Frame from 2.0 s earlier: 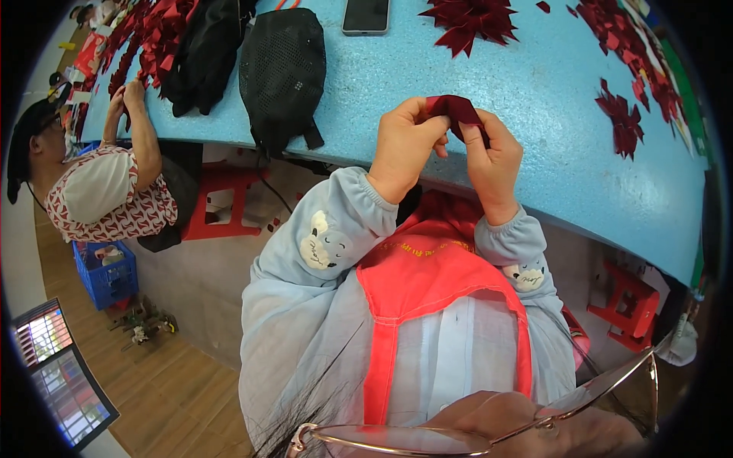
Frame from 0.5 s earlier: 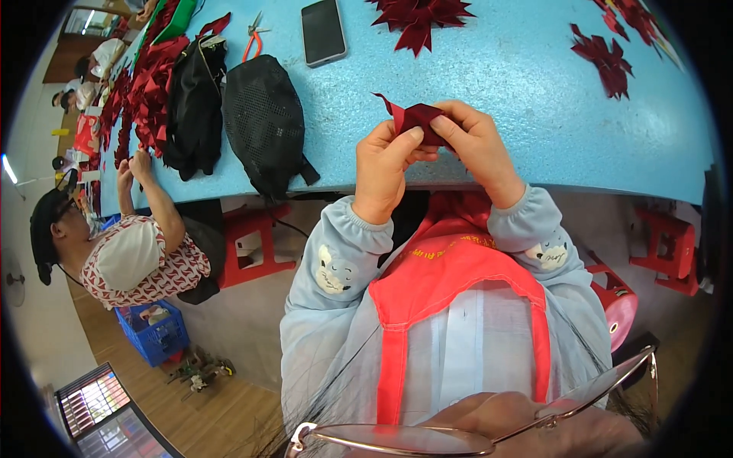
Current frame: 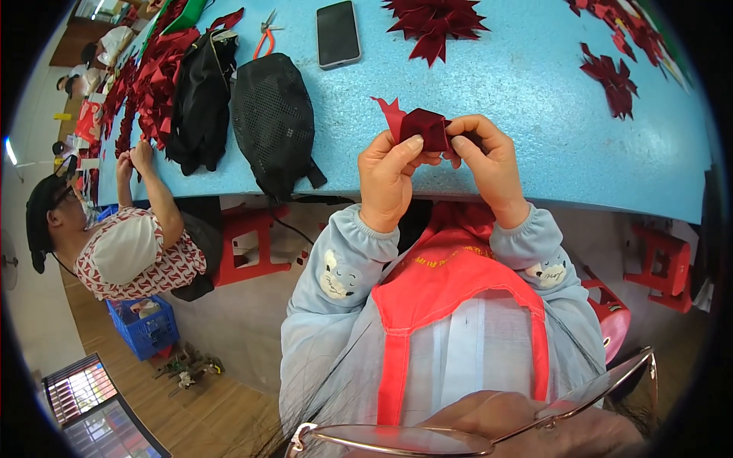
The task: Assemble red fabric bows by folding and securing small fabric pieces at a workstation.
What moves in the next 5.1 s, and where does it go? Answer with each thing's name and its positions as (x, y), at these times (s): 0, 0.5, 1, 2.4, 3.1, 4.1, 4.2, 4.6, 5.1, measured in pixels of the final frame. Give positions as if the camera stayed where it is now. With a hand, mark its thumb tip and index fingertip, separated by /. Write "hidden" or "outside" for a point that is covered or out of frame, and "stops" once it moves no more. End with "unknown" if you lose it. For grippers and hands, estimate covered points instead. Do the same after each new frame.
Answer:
dark red velvet ribbon bow: (421, 127) (424, 129) (427, 132) (441, 137) (438, 137) (442, 144) (445, 147) (441, 152) (448, 162)
left hand: (415, 137)/(424, 128) (424, 140)/(427, 132) (429, 148)/(427, 141) (439, 153)/(441, 142) (440, 150)/(441, 138) (438, 152)/(442, 148) (438, 155)/(440, 151) (440, 162)/(437, 158) (438, 171)/(441, 163)
right hand: (456, 141)/(450, 134) (453, 146)/(446, 139) (450, 148)/(444, 143) (457, 147)/(451, 138) (454, 142)/(445, 136) (454, 153)/(451, 149) (455, 155)/(452, 153) (453, 162)/(452, 159) (460, 166)/(460, 163)

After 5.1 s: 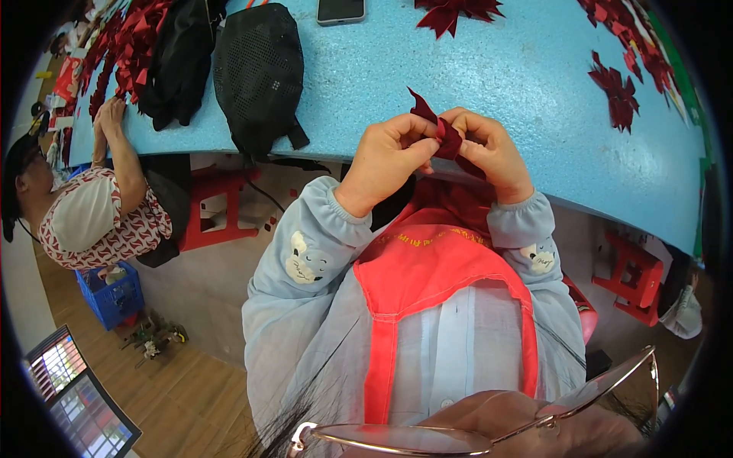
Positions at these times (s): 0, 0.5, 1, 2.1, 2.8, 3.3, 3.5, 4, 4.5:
dark red velvet ribbon bow: (447, 137) (450, 132) (442, 125) (450, 108) (471, 96) (481, 108) (456, 139) (465, 105) (464, 113)
left hand: (435, 144)/(439, 137) (442, 146)/(440, 118) (428, 126)/(424, 116) (433, 106)/(436, 96) (455, 104)/(455, 94) (468, 109)/(468, 103) (466, 114)/(467, 106) (459, 109)/(451, 91) (459, 118)/(455, 104)
right hand: (460, 143)/(458, 140) (462, 141)/(457, 137) (458, 133)/(460, 130) (472, 106)/(456, 101) (482, 109)/(495, 95) (490, 122)/(498, 116) (482, 107)/(487, 102) (504, 119)/(505, 111) (496, 126)/(494, 117)

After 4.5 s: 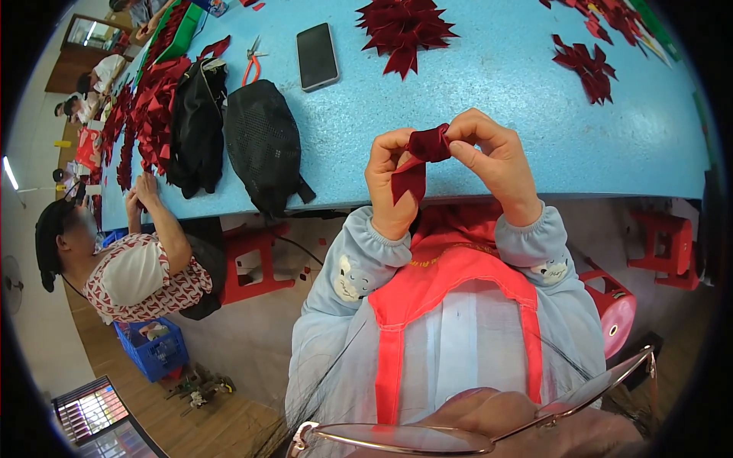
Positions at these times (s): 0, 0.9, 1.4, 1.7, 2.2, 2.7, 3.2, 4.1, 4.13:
dark red velvet ribbon bow: (426, 147) (434, 158) (430, 155) (437, 160) (436, 171) (447, 153) (442, 144) (435, 145) (435, 145)
left hand: (423, 152)/(416, 141) (421, 161)/(421, 152) (421, 160)/(424, 156) (423, 172)/(424, 162) (419, 180)/(420, 177) (435, 164)/(432, 159) (432, 156)/(428, 142) (427, 149)/(429, 152) (428, 149)/(430, 152)
right hand: (457, 148)/(453, 142) (461, 156)/(460, 154) (456, 147)/(450, 141) (457, 154)/(451, 148) (456, 160)/(452, 154) (467, 141)/(465, 136) (470, 134)/(468, 128) (456, 141)/(454, 136) (456, 141)/(455, 136)

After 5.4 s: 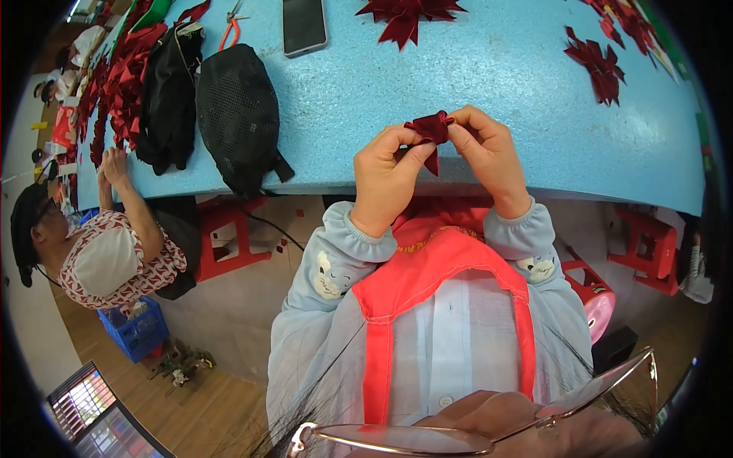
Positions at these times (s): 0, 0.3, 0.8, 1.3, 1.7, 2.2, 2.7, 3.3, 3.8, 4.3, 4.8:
dark red velvet ribbon bow: (432, 129) (438, 134) (430, 134) (424, 136) (433, 144) (430, 144) (429, 137) (435, 145) (422, 136) (421, 134) (413, 128)
left hand: (427, 147)/(422, 142) (428, 148)/(426, 144) (425, 151)/(421, 148) (414, 149)/(413, 151) (424, 151)/(426, 155) (422, 153)/(420, 154) (425, 150)/(422, 151) (430, 155)/(427, 154) (407, 139)/(408, 131) (398, 128)/(405, 127) (388, 126)/(395, 127)
right hand: (454, 125)/(452, 129) (456, 124)/(451, 135) (450, 121)/(443, 134) (459, 136)/(453, 125) (453, 141)/(449, 128) (459, 136)/(456, 128) (451, 141)/(455, 132) (449, 138)/(447, 142) (449, 142)/(444, 137) (450, 132)/(438, 127) (444, 127)/(432, 128)

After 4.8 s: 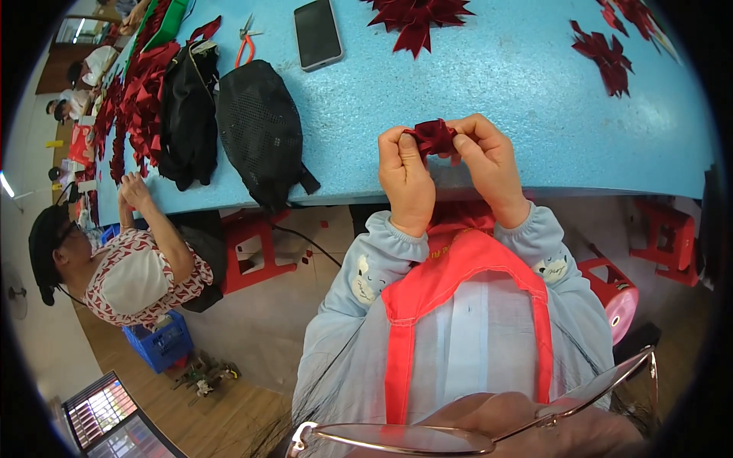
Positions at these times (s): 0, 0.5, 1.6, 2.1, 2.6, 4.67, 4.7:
left hand: (408, 137)/(415, 137) (399, 138)/(410, 137) (415, 135)/(424, 134) (408, 135)/(421, 140) (418, 127)/(429, 136) (423, 124)/(434, 120) (424, 125)/(435, 121)
right hand: (462, 135)/(451, 136) (460, 128)/(451, 133) (454, 124)/(453, 118) (450, 128)/(449, 127) (461, 120)/(457, 116) (460, 136)/(455, 127) (461, 136)/(456, 128)

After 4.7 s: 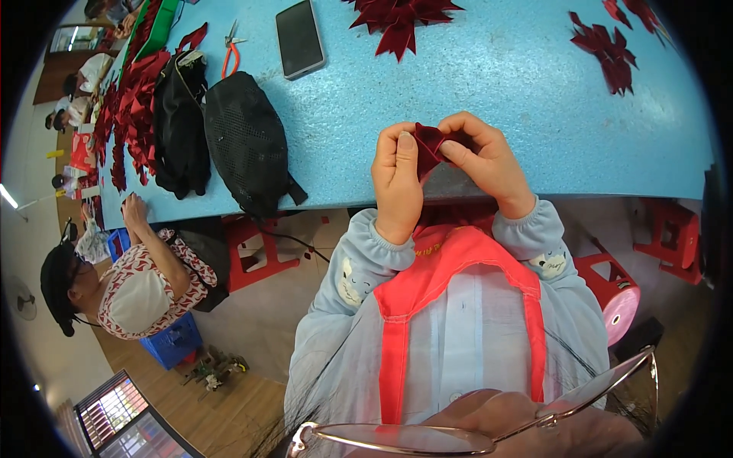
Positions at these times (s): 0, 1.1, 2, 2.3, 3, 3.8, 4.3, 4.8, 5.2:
dark red velvet ribbon bow: (428, 145) (439, 143) (464, 129) (471, 125) (463, 130) (461, 129) (463, 132) (467, 129) (469, 129)
left hand: (407, 135)/(419, 129) (434, 146)/(425, 131) (454, 154)/(452, 142) (438, 150)/(436, 139) (445, 142)/(447, 126) (443, 137)/(444, 122) (445, 141)/(446, 128) (450, 138)/(451, 128) (454, 142)/(454, 127)
right hand: (447, 145)/(442, 135) (455, 137)/(450, 124) (487, 120)/(480, 107) (486, 112)/(480, 98) (472, 115)/(461, 104) (472, 115)/(463, 107) (477, 114)/(473, 104) (479, 111)/(463, 108) (469, 117)/(452, 116)

